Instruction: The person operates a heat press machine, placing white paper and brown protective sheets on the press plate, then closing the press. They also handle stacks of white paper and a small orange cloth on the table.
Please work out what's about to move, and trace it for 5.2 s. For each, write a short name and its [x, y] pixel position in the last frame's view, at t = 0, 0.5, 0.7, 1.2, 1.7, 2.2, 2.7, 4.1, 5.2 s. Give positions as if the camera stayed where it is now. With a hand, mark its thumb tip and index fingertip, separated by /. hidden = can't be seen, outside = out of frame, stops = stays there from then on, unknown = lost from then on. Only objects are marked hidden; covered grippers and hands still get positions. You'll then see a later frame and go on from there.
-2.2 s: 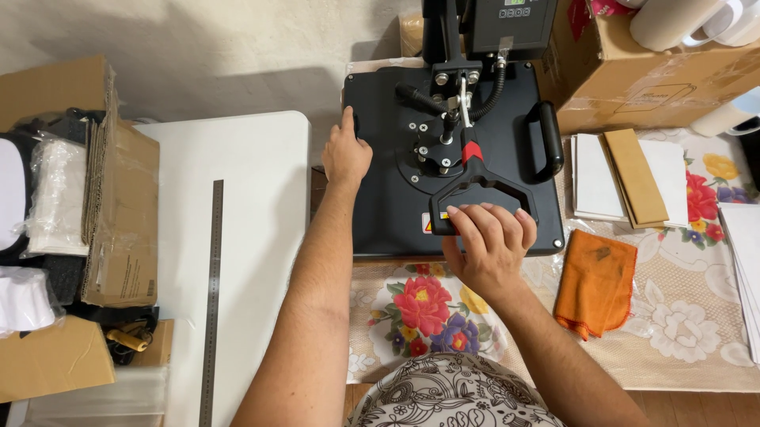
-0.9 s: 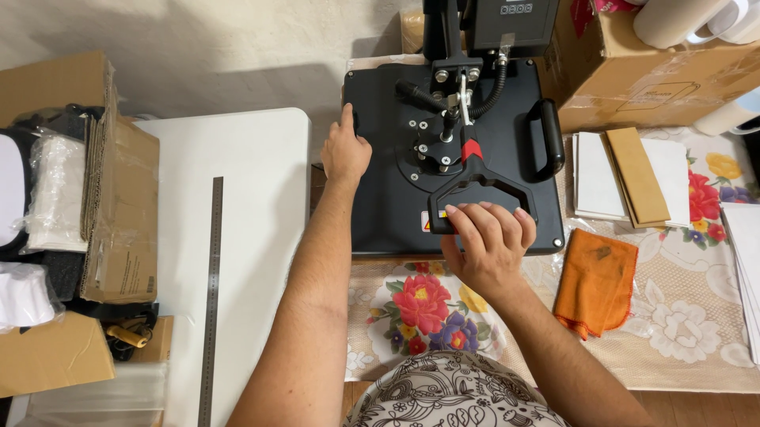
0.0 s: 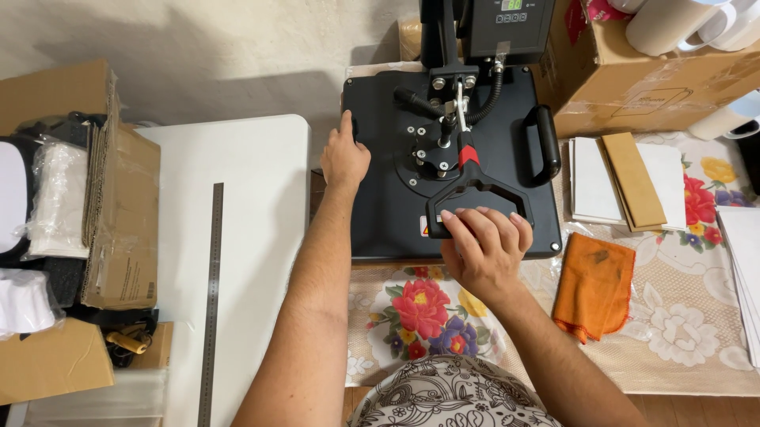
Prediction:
right hand: [446, 234]/[447, 214] [445, 234]/[448, 213] [445, 234]/[447, 213] [438, 231]/[441, 186] [441, 231]/[432, 180] [445, 213]/[434, 184] [454, 216]/[435, 183] [453, 214]/[434, 183] [454, 213]/[435, 191]

